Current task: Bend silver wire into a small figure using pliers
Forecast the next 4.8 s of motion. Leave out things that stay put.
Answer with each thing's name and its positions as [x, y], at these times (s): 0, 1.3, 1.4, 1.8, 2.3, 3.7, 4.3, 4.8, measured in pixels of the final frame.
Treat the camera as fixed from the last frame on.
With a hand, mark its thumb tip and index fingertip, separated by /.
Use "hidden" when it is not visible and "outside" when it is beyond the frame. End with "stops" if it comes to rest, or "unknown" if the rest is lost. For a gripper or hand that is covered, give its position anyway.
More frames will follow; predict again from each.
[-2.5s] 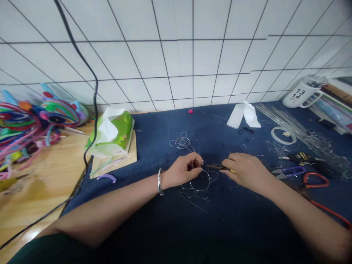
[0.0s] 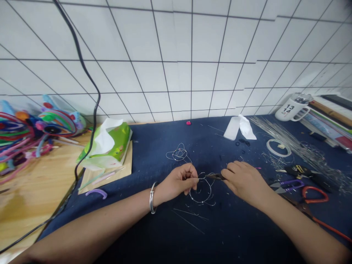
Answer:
yellow-handled pliers: [219, 177] [220, 178] [220, 178] [218, 180] [215, 185] stops
silver wire figure: [201, 189] [200, 190] [200, 190] [199, 190] [194, 192] stops
left hand: [199, 180]/[196, 180] [194, 180]/[199, 176] [195, 179]/[199, 175] [199, 179]/[203, 175] [194, 175]/[197, 176] [194, 177]/[196, 179] stops
right hand: [227, 178]/[228, 179] [223, 181]/[226, 181] [223, 180]/[226, 181] [221, 183]/[223, 182] [217, 188]/[221, 187] [215, 190]/[217, 187] [216, 189]/[219, 186] [215, 191]/[218, 189]

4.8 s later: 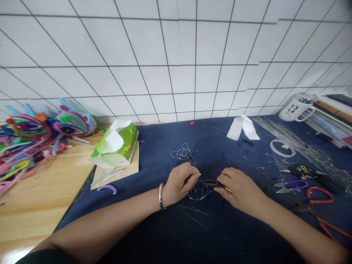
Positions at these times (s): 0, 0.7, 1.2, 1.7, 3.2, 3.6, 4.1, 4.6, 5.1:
yellow-handled pliers: [218, 185] [216, 184] [215, 185] [216, 185] [219, 178] [220, 177] [219, 179] [218, 180] [218, 181]
silver wire figure: [199, 190] [199, 190] [198, 191] [199, 189] [202, 183] [204, 179] [205, 181] [205, 182] [204, 184]
left hand: [198, 175]/[199, 178] [198, 178]/[201, 178] [198, 182]/[202, 181] [198, 184]/[202, 185] [201, 175]/[204, 175] [200, 174]/[203, 174] [201, 178]/[205, 177] [201, 178]/[204, 179] [201, 179]/[205, 181]
right hand: [219, 189]/[221, 187] [218, 187]/[220, 186] [217, 189]/[219, 188] [217, 189]/[221, 189] [223, 180]/[227, 182] [221, 179]/[225, 180] [221, 181]/[226, 181] stops

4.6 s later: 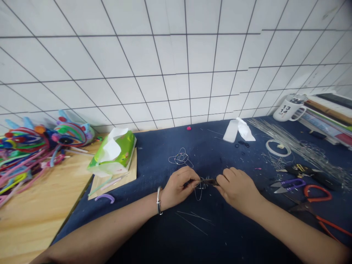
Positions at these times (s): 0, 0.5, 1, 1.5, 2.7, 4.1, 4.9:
yellow-handled pliers: [215, 183] [214, 184] [214, 184] [216, 183] [219, 174] [220, 173] [221, 171]
silver wire figure: [202, 186] [201, 188] [201, 188] [201, 186] [202, 179] [198, 173] [205, 193]
left hand: [197, 182]/[200, 182] [197, 183]/[201, 184] [197, 184]/[201, 185] [197, 183]/[202, 182] [196, 178]/[197, 174] [191, 165]/[191, 167] [203, 189]/[207, 181]
right hand: [218, 184]/[223, 185] [218, 186]/[223, 186] [218, 187]/[223, 187] [219, 184]/[224, 185] [222, 176]/[227, 177] [221, 176]/[226, 176] [221, 174]/[220, 169]

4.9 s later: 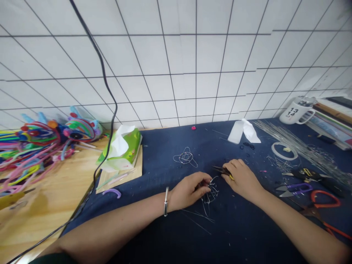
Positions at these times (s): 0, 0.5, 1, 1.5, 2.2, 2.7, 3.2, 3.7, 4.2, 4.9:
yellow-handled pliers: [226, 172] [225, 171] [226, 171] [224, 171] [218, 171] [202, 154] [211, 170] [195, 214] [196, 222] [197, 217]
silver wire figure: [210, 193] [208, 192] [200, 176] [200, 176] [200, 176] [200, 176] [200, 176] [200, 176] [201, 170] [200, 170]
silver wire figure: [186, 157] [186, 157] [186, 157] [186, 155] [184, 153] [170, 140] [167, 139] [162, 135] [168, 151] [168, 151]
left hand: [209, 189]/[213, 181] [206, 187]/[212, 177] [188, 158]/[190, 151] [185, 156]/[183, 154] [183, 150]/[182, 152] [166, 139]/[167, 143] [162, 138]/[163, 142] [158, 134]/[160, 137] [197, 170]/[198, 168] [199, 176]/[203, 175]
right hand: [226, 175]/[225, 170] [225, 174]/[224, 169] [225, 174]/[223, 169] [225, 174]/[223, 169] [213, 176]/[214, 170] [200, 158]/[199, 161] [208, 175]/[211, 176] [198, 238]/[203, 215] [205, 225]/[203, 220] [207, 218]/[204, 219]

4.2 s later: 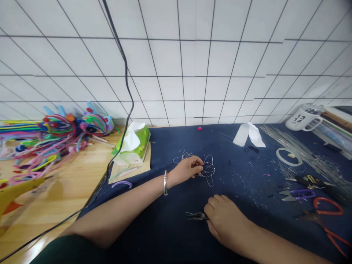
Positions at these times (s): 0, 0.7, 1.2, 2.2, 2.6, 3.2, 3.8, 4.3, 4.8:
yellow-handled pliers: [202, 216] [204, 212] [223, 181] [239, 177] stops
short straight silver wires: [202, 212] [202, 212] [202, 212] [213, 192] [216, 190] [217, 193] hidden hidden hidden
left hand: [204, 169]/[205, 167] [206, 175]/[210, 174] [205, 177]/[209, 178] [207, 195]/[208, 193] [214, 192]/[212, 195] [216, 196]/[215, 198] [215, 210]/[220, 216] [215, 209]/[220, 217] [215, 207]/[217, 210]
right hand: [210, 220]/[208, 216] [212, 214]/[210, 215] [224, 185]/[224, 184] [230, 185]/[224, 183] [236, 179]/[228, 179] [221, 192]/[218, 192] [219, 222]/[218, 216] [220, 218]/[218, 214] [221, 207]/[217, 203]

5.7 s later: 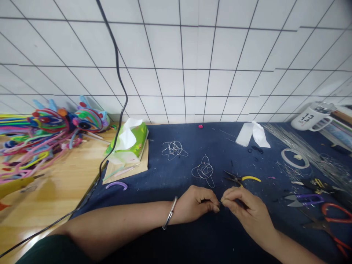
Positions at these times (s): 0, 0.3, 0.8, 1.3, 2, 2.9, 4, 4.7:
short straight silver wires: [220, 202] [220, 201] [221, 204] hidden hidden [216, 196] [214, 205] [215, 209]
left hand: [220, 209]/[221, 211] [220, 208]/[220, 210] [220, 208]/[221, 210] [220, 203]/[222, 209] [217, 205]/[221, 209] [215, 197]/[216, 202] [218, 213]/[219, 217] [218, 216]/[218, 219]
right hand: [227, 202]/[227, 204] [228, 201]/[226, 201] [226, 202]/[225, 204] [234, 153]/[232, 152] [235, 127]/[235, 125] [222, 193]/[218, 195] [220, 209]/[216, 207] [219, 214]/[218, 217]

